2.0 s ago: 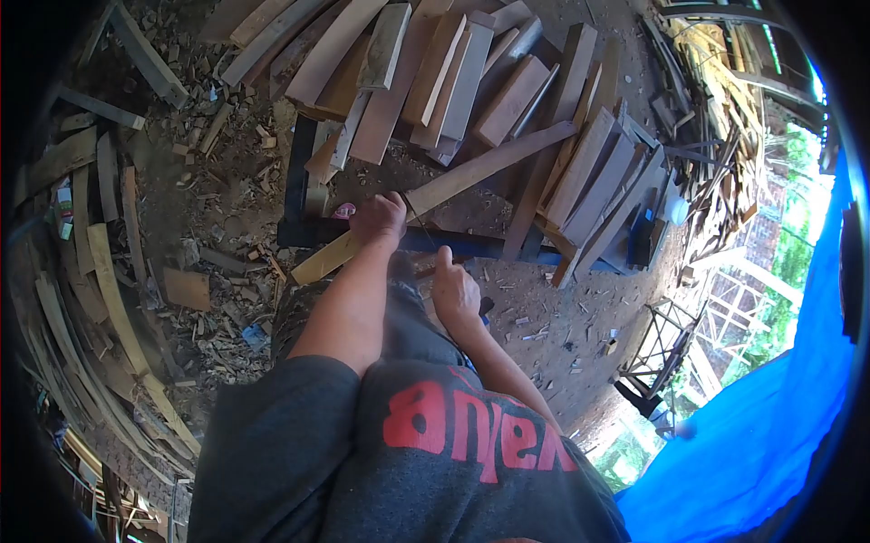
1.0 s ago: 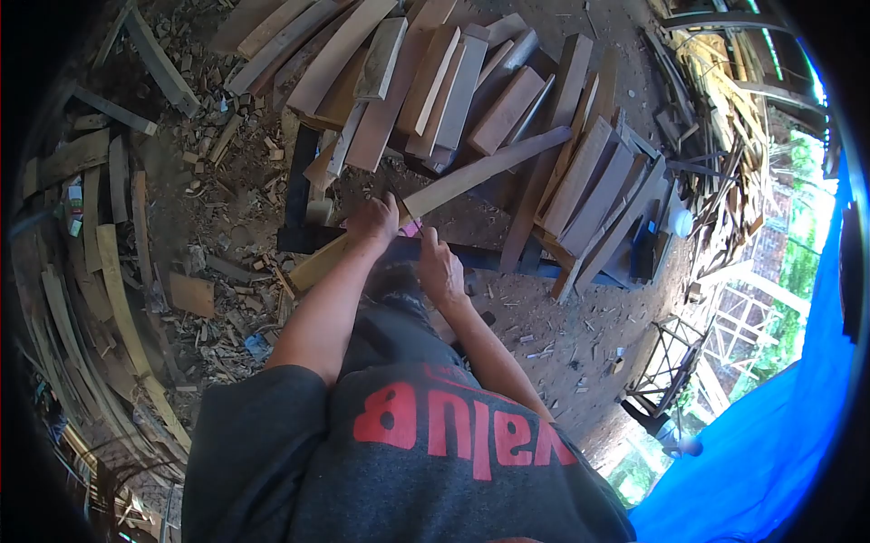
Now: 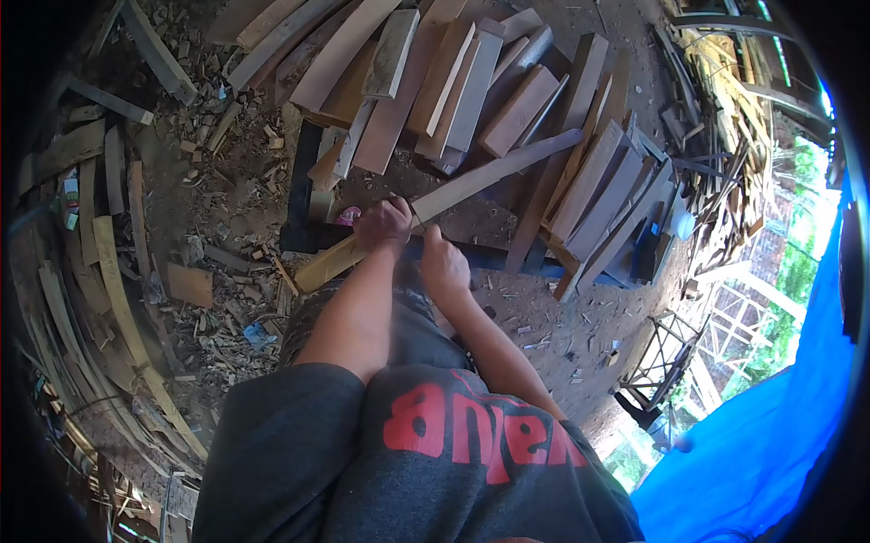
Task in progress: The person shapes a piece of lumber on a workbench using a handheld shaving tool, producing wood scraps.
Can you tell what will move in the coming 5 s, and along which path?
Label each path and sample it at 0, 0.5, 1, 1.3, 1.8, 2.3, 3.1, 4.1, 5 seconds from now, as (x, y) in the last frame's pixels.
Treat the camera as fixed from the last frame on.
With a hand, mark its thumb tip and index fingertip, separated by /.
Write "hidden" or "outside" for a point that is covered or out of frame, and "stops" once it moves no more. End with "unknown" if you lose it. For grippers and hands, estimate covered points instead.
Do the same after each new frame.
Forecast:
hand saw: (417, 219) (415, 214) (419, 218) (413, 213) (419, 219) (426, 234) (425, 231) (417, 216) (412, 211)
right hand: (430, 251)/(436, 248) (430, 245)/(432, 241) (436, 257)/(437, 251) (427, 238)/(429, 233) (434, 250)/(436, 247) (442, 270)/(445, 266) (438, 262)/(443, 258) (431, 250)/(435, 246) (428, 239)/(432, 239)

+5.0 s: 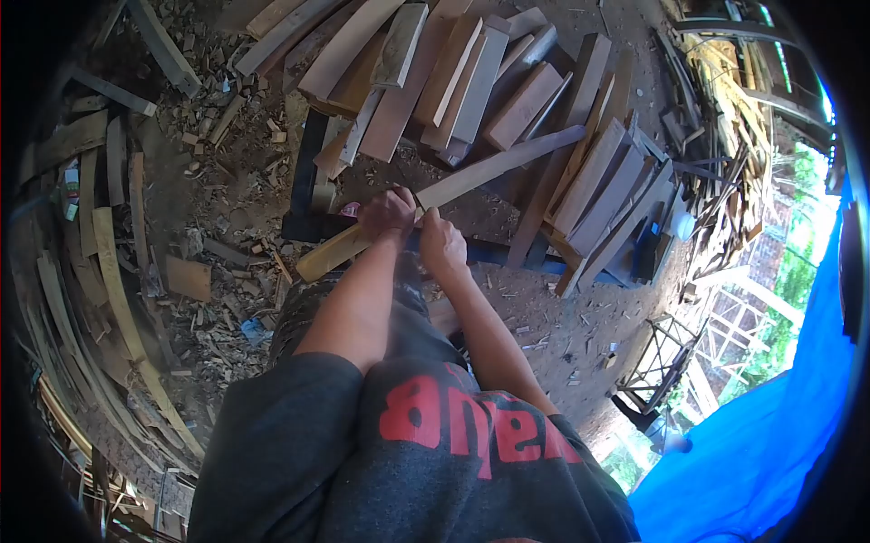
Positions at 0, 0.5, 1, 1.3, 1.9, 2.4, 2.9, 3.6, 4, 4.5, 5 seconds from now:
hand saw: (416, 201) (420, 205) (425, 215) (418, 204) (428, 220) (420, 207) (414, 197) (423, 211) (424, 212) (419, 203) (424, 213)
right hand: (432, 230)/(436, 229) (433, 234)/(436, 231) (443, 251)/(446, 246) (430, 231)/(436, 232) (444, 255)/(446, 254) (433, 237)/(438, 238) (428, 224)/(432, 225) (440, 245)/(442, 244) (438, 247)/(442, 246) (429, 228)/(435, 227) (437, 241)/(440, 239)

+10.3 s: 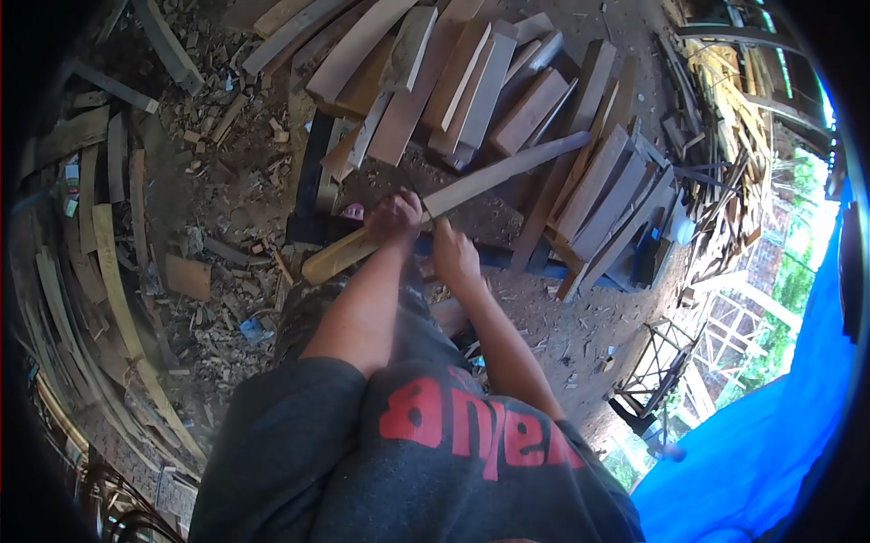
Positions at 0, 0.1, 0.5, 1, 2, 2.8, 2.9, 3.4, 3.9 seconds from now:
hand saw: (427, 212) (431, 221) (431, 218) (432, 222) (422, 204) (451, 257) (450, 259) (462, 263) (466, 251)
right hand: (439, 240)/(443, 238) (452, 265)/(455, 260) (448, 258)/(453, 257) (448, 258)/(452, 255) (438, 231)/(440, 228) (481, 309)/(487, 309) (480, 311)/(486, 311) (497, 313)/(499, 310) (503, 273)/(512, 266)

